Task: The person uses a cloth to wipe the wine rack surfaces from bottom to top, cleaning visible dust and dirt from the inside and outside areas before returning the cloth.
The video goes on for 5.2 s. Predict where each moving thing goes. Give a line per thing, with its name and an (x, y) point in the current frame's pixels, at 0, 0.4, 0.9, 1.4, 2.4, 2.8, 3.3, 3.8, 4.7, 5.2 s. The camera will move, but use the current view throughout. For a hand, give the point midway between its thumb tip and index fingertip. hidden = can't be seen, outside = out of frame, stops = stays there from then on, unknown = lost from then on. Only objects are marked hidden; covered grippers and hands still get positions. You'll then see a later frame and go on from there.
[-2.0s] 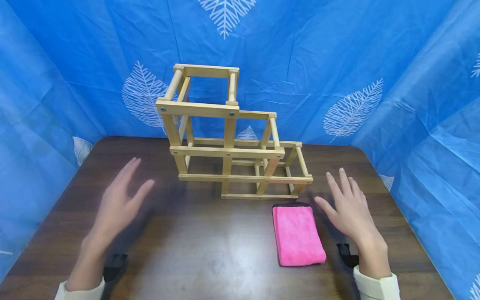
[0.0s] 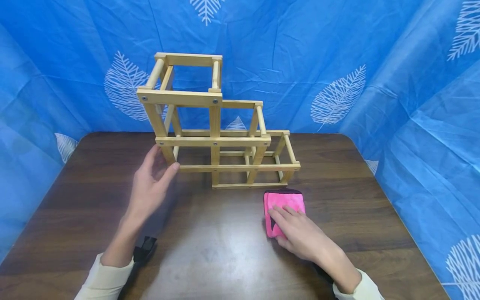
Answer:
pink cloth with black trim: (284, 212) (284, 208) (292, 201) (325, 186) (299, 155) (296, 156) (293, 159) (284, 164) (263, 170) (259, 171)
right hand: (276, 228) (280, 223) (302, 191) (354, 170) (283, 168) (280, 170) (275, 173) (264, 179) (242, 184) (238, 185)

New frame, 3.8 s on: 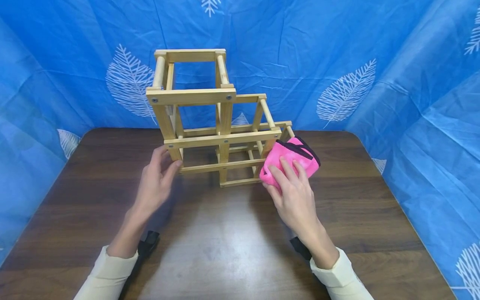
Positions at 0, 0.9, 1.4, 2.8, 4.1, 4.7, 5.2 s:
pink cloth with black trim: (289, 163) (267, 168) (263, 170) (212, 178) (231, 179) (256, 171) (260, 171)
right hand: (268, 178) (245, 183) (241, 184) (188, 195) (217, 195) (241, 188) (247, 187)

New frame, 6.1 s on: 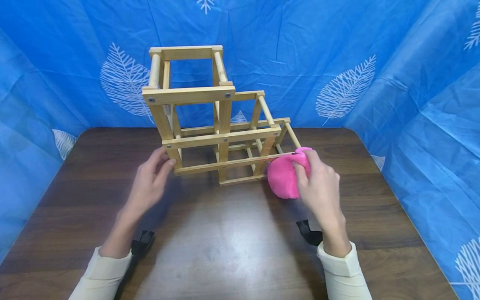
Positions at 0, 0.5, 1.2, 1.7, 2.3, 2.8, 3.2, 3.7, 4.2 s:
pink cloth with black trim: (289, 173) (340, 163) (306, 154) (300, 150) (289, 156) (272, 164) (267, 167) (304, 150) (293, 137)
right hand: (300, 157) (370, 144) (297, 151) (283, 157) (268, 165) (253, 174) (254, 169) (313, 142) (292, 131)

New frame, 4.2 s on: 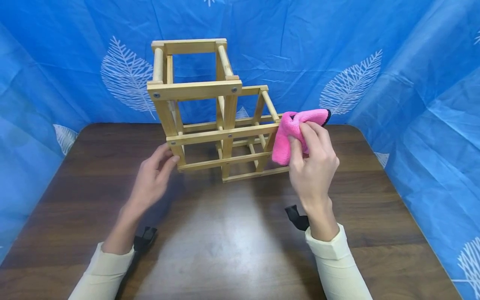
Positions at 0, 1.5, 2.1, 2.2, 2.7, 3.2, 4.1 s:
pink cloth with black trim: (298, 133) (285, 132) (271, 134) (267, 135) (246, 140) (219, 142) (245, 140)
right hand: (298, 127) (265, 142) (242, 141) (236, 142) (211, 148) (180, 153) (211, 145)

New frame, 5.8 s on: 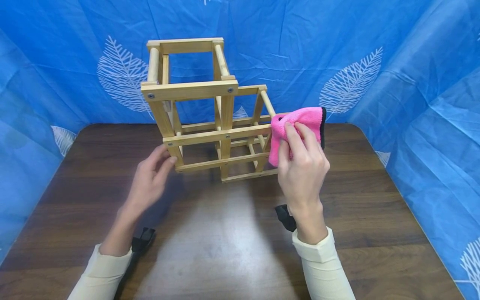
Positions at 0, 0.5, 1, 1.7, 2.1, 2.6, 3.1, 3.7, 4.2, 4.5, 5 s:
pink cloth with black trim: (297, 133) (283, 140) (265, 146) (275, 150) (312, 152) (330, 163) (301, 170) (294, 176) (293, 176) (291, 178) (290, 179)
right hand: (285, 129) (264, 138) (241, 147) (282, 144) (335, 143) (342, 151) (302, 163) (285, 164) (280, 167) (276, 170) (272, 175)

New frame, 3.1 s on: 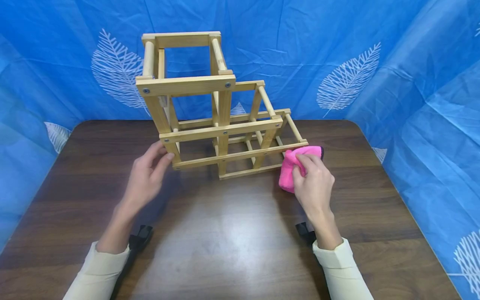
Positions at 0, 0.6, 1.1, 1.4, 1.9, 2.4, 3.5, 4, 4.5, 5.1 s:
pink cloth with black trim: (299, 167) (292, 172) (291, 173) (289, 174) (288, 176) (283, 179) (255, 185) (245, 186) (257, 184) (277, 183)
right hand: (299, 160) (283, 161) (278, 164) (274, 167) (270, 172) (264, 175) (232, 181) (222, 184) (238, 178) (262, 173)

